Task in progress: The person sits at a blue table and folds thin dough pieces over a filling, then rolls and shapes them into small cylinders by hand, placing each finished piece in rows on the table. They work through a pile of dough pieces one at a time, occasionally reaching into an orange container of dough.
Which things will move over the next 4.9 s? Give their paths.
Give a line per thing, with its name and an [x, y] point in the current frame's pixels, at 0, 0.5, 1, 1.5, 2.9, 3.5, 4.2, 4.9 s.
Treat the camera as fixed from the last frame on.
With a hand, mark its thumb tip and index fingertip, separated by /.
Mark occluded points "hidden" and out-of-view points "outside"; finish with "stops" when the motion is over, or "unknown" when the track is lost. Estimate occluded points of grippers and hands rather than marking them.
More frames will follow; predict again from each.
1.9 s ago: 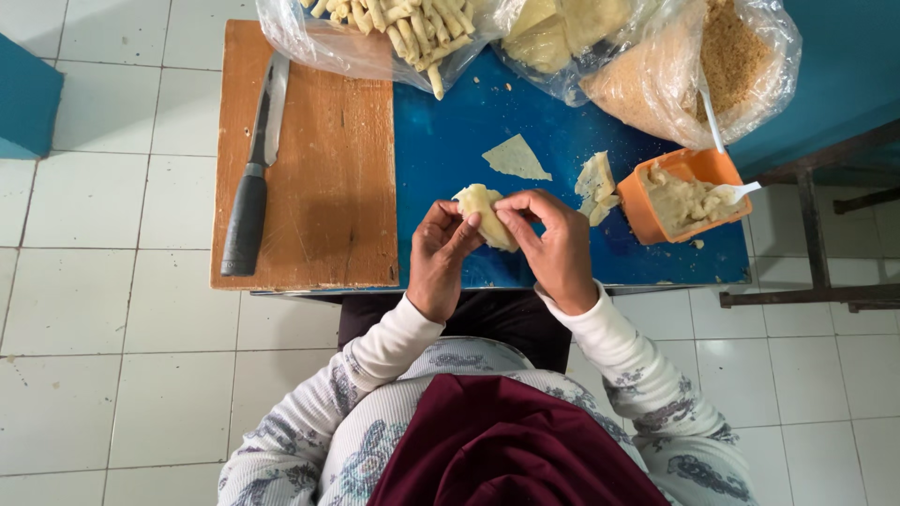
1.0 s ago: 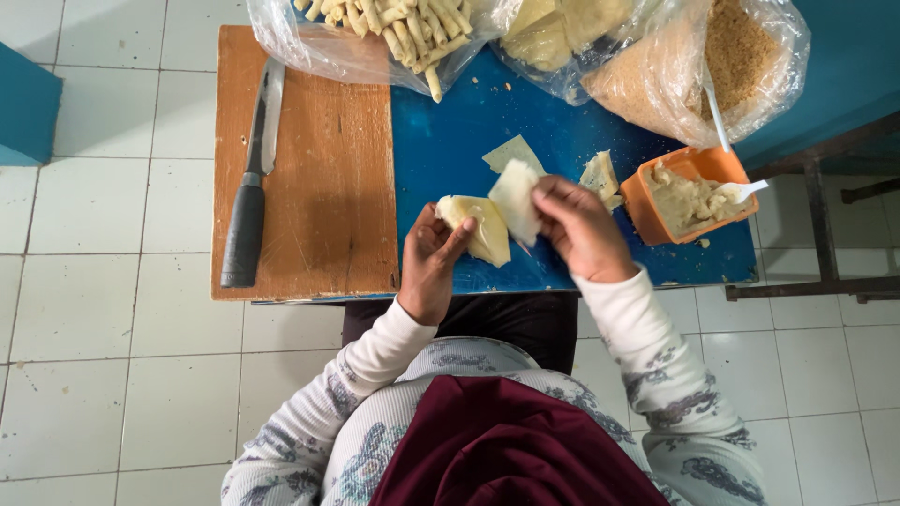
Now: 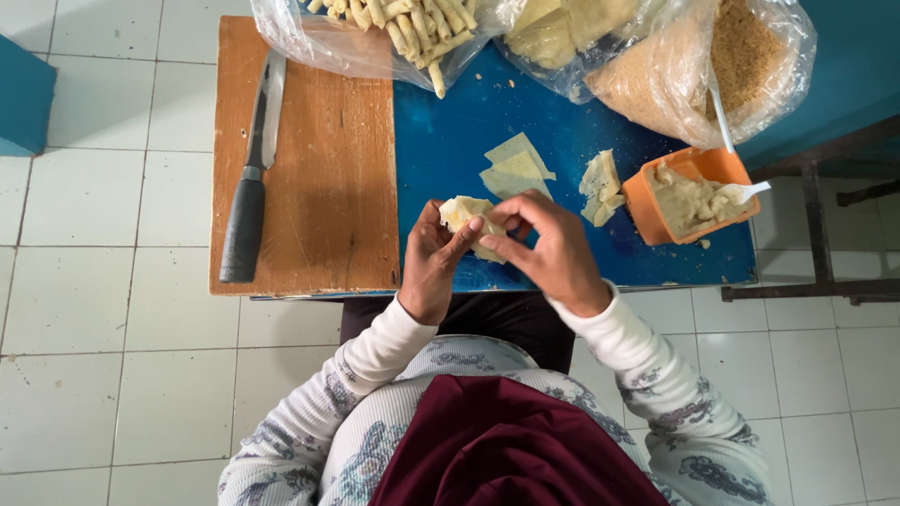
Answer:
stack of pale yellow dough wrappers: [471, 222] [471, 230] [474, 233] [473, 239] [476, 238] [485, 224] [502, 218] [493, 221]
torn thin dough wrapper: hidden [480, 210] [483, 231] [536, 198] [545, 206] [583, 219] [583, 219] [576, 214]
left hand: [476, 220]/[466, 214] [476, 230]/[464, 223] [468, 243]/[464, 235] [460, 239]/[454, 236] [467, 240]/[459, 233] [476, 233]/[471, 212] [490, 225]/[482, 206] [483, 227]/[476, 205]
right hand: [489, 232]/[499, 217] [494, 238]/[494, 225] [480, 252]/[488, 245] [555, 190]/[557, 187] [558, 182]/[549, 167] [553, 144]/[564, 137] [593, 124]/[603, 115] [587, 224]/[598, 211]

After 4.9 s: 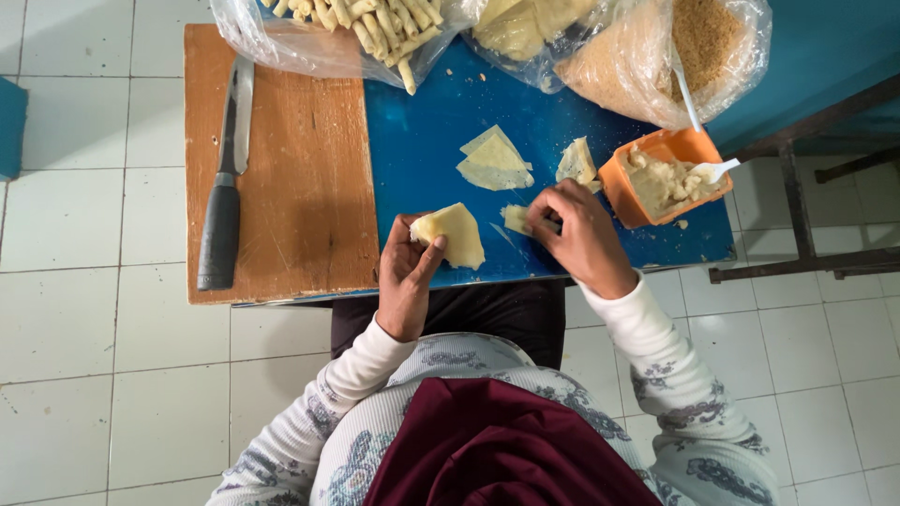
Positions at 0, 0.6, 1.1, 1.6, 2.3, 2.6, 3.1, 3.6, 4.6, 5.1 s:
stack of pale yellow dough wrappers: [451, 232] [450, 234] [450, 235] [451, 237] [488, 267] [502, 269] [493, 270] [435, 264] [441, 253] [462, 226]
torn thin dough wrapper: [519, 219] [519, 224] [535, 214] [538, 220] [519, 220] [507, 229] [494, 249] [481, 268] [507, 240] [561, 213]
left hand: [443, 237]/[438, 221] [441, 239]/[436, 223] [443, 239]/[438, 223] [443, 241]/[438, 225] [478, 275]/[476, 262] [491, 276]/[492, 263] [482, 274]/[488, 258] [426, 270]/[423, 244] [428, 248]/[423, 238] [442, 223]/[443, 225]
right hand: [529, 226]/[535, 215] [529, 219]/[538, 214] [541, 211]/[537, 194] [543, 207]/[546, 200] [535, 213]/[532, 213] [519, 220]/[517, 217] [519, 213]/[518, 207] [498, 261]/[484, 246] [522, 226]/[521, 214] [467, 234]/[478, 222]

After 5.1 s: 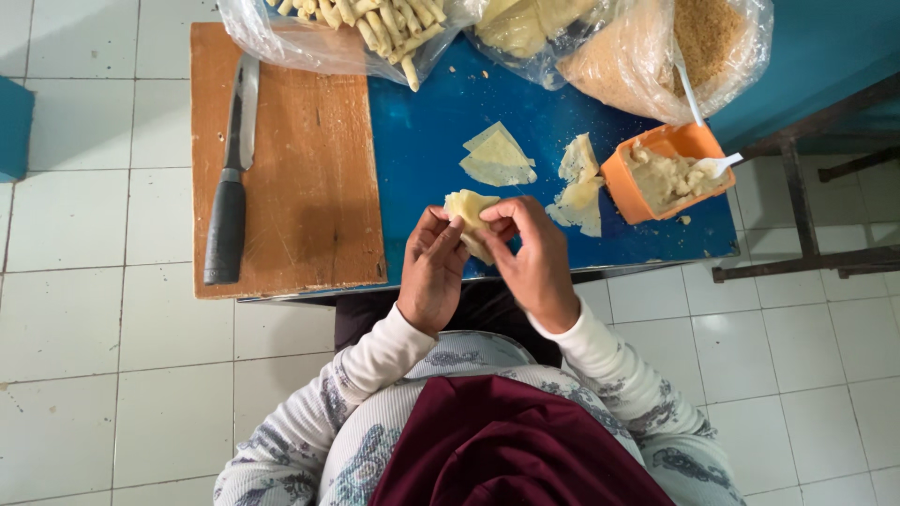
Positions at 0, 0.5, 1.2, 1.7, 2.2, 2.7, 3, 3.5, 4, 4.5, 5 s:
stack of pale yellow dough wrappers: [472, 219] [463, 228] [456, 236] [467, 212] [468, 222] [462, 221] [456, 227] [455, 229] [461, 231] [448, 233] [469, 212]
thin dough wrapper: hidden [498, 212] [490, 167] [497, 169] [497, 169] [497, 169] [497, 169] hidden hidden hidden hidden
thin dough wrapper: hidden hidden hidden hidden [482, 214] [496, 206] [528, 137] [492, 186] hidden hidden hidden
left hand: [452, 217]/[452, 218] [470, 218]/[457, 212] [450, 228]/[442, 217] [435, 209]/[448, 207] [479, 222]/[464, 211] [459, 219]/[460, 207] [446, 229]/[447, 216] [448, 231]/[444, 219] [454, 231]/[447, 218] [440, 237]/[433, 218] [444, 213]/[456, 209]
right hand: [478, 228]/[490, 215] [523, 199]/[503, 200] [499, 187]/[492, 176] [479, 229]/[486, 197] [493, 224]/[493, 220] [521, 196]/[513, 201] [536, 158]/[536, 154] [497, 212]/[491, 199] [524, 181]/[521, 178] [501, 213]/[496, 206] [478, 229]/[485, 208]

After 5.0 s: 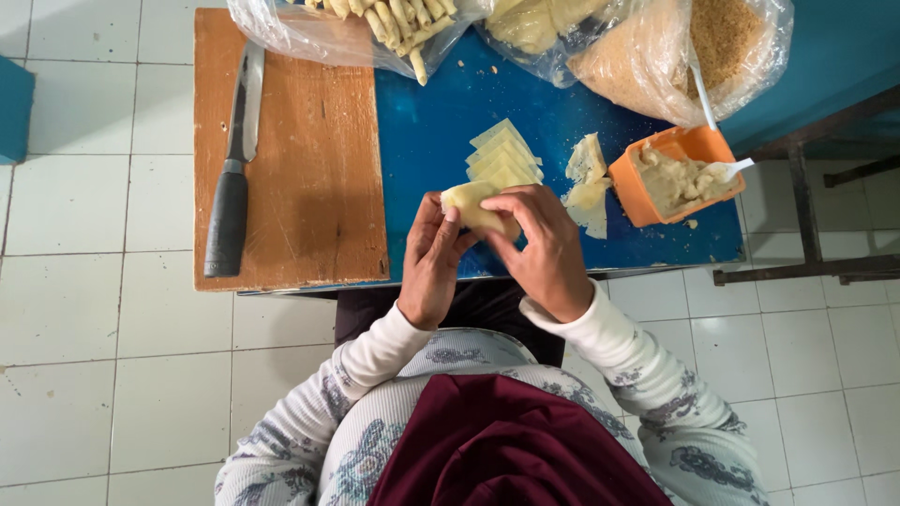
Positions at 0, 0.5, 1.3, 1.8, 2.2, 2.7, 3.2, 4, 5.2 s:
stack of pale yellow dough wrappers: [475, 207] [478, 216] [430, 218] [460, 209] [467, 215] [440, 217] [424, 207] [459, 215] [418, 218]
thin dough wrapper: hidden hidden hidden hidden hidden [528, 185] [487, 213] hidden hidden
left hand: [449, 208]/[461, 203] [480, 214]/[470, 201] [424, 219]/[419, 207] [428, 208]/[451, 202] [474, 221]/[468, 212] [433, 219]/[426, 220] [417, 215]/[410, 215] [471, 218]/[451, 212] [410, 218]/[404, 216]
right hand: [484, 225]/[492, 202] [517, 200]/[510, 202] [505, 227]/[499, 217] [476, 225]/[484, 206] [484, 227]/[491, 222] [536, 182]/[538, 178] [492, 235]/[487, 227] [486, 209]/[479, 207] [497, 229]/[492, 226]

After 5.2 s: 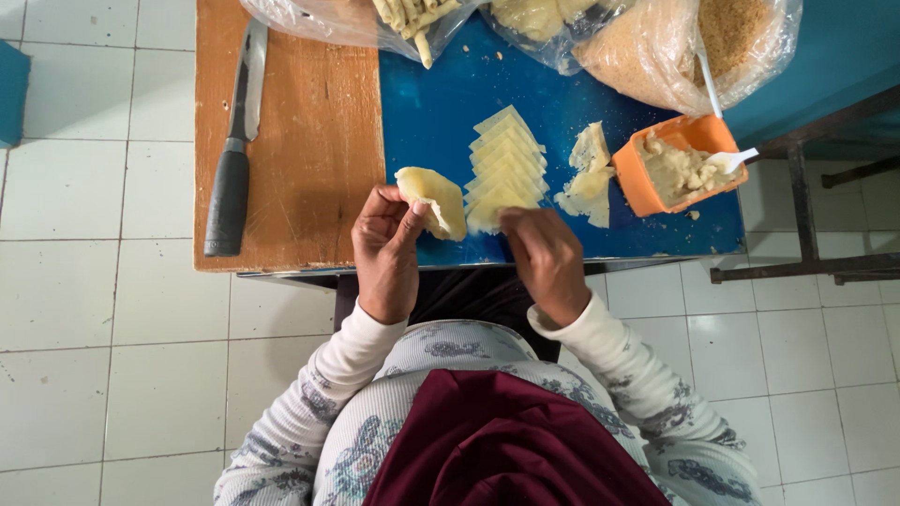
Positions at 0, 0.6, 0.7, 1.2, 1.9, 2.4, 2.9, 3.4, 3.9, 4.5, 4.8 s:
stack of pale yellow dough wrappers: [433, 200] [460, 201] [467, 200] [427, 197] [307, 170] [258, 146] stops
thin dough wrapper: hidden hidden hidden [533, 182] [474, 211] [461, 197] [460, 168] stops
left hand: [421, 203]/[415, 200] [460, 207]/[453, 204] [472, 210]/[462, 206] [400, 182]/[392, 178] [305, 146]/[254, 96] [403, 195]/[424, 174] [410, 172]/[408, 124] [433, 206]/[431, 161] [426, 201]/[433, 146] [396, 165]/[402, 109] [383, 151]/[388, 87]
right hand: [513, 222]/[508, 218] [495, 226]/[501, 209] [483, 216]/[494, 205] [551, 175]/[553, 169] [478, 214]/[474, 203] [479, 177]/[462, 156] [601, 86]/[646, 29] [624, 112]/[648, 91] [517, 140]/[485, 94] [468, 121]/[452, 90] [513, 62]/[441, 29]

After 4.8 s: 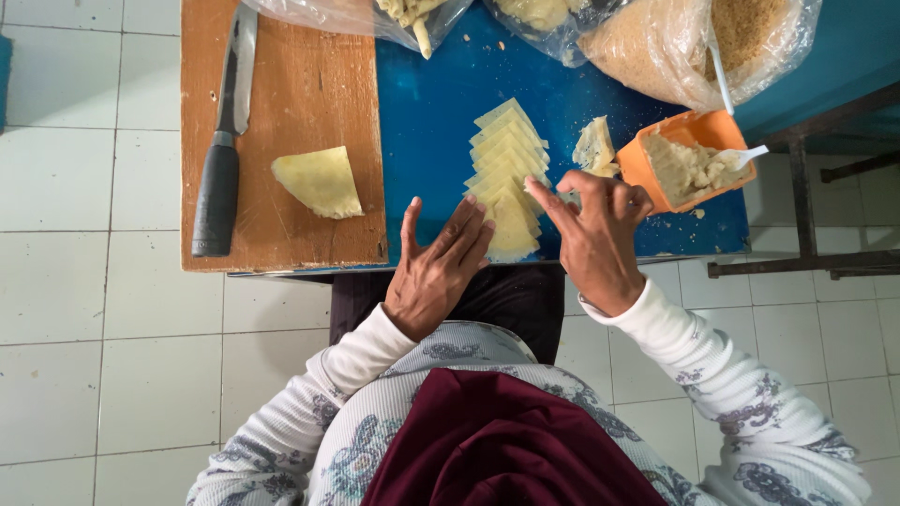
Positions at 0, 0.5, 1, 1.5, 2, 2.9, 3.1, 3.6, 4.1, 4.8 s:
left hand: [480, 261]/[489, 223] [481, 257]/[475, 230] [487, 228]/[479, 172] [494, 240]/[475, 161] [497, 231]/[476, 167] [510, 205]/[485, 178] [513, 210]/[488, 178] [524, 158]/[494, 92] [529, 146]/[504, 86] [535, 121]/[516, 49]
right hand: [572, 208]/[526, 190] [537, 224]/[491, 199] [539, 203]/[492, 171] [536, 187]/[508, 157] [557, 186]/[494, 147] [552, 163]/[497, 128] [560, 155]/[503, 114] [563, 142]/[520, 92] [579, 103]/[530, 56] [599, 73]/[533, 40]

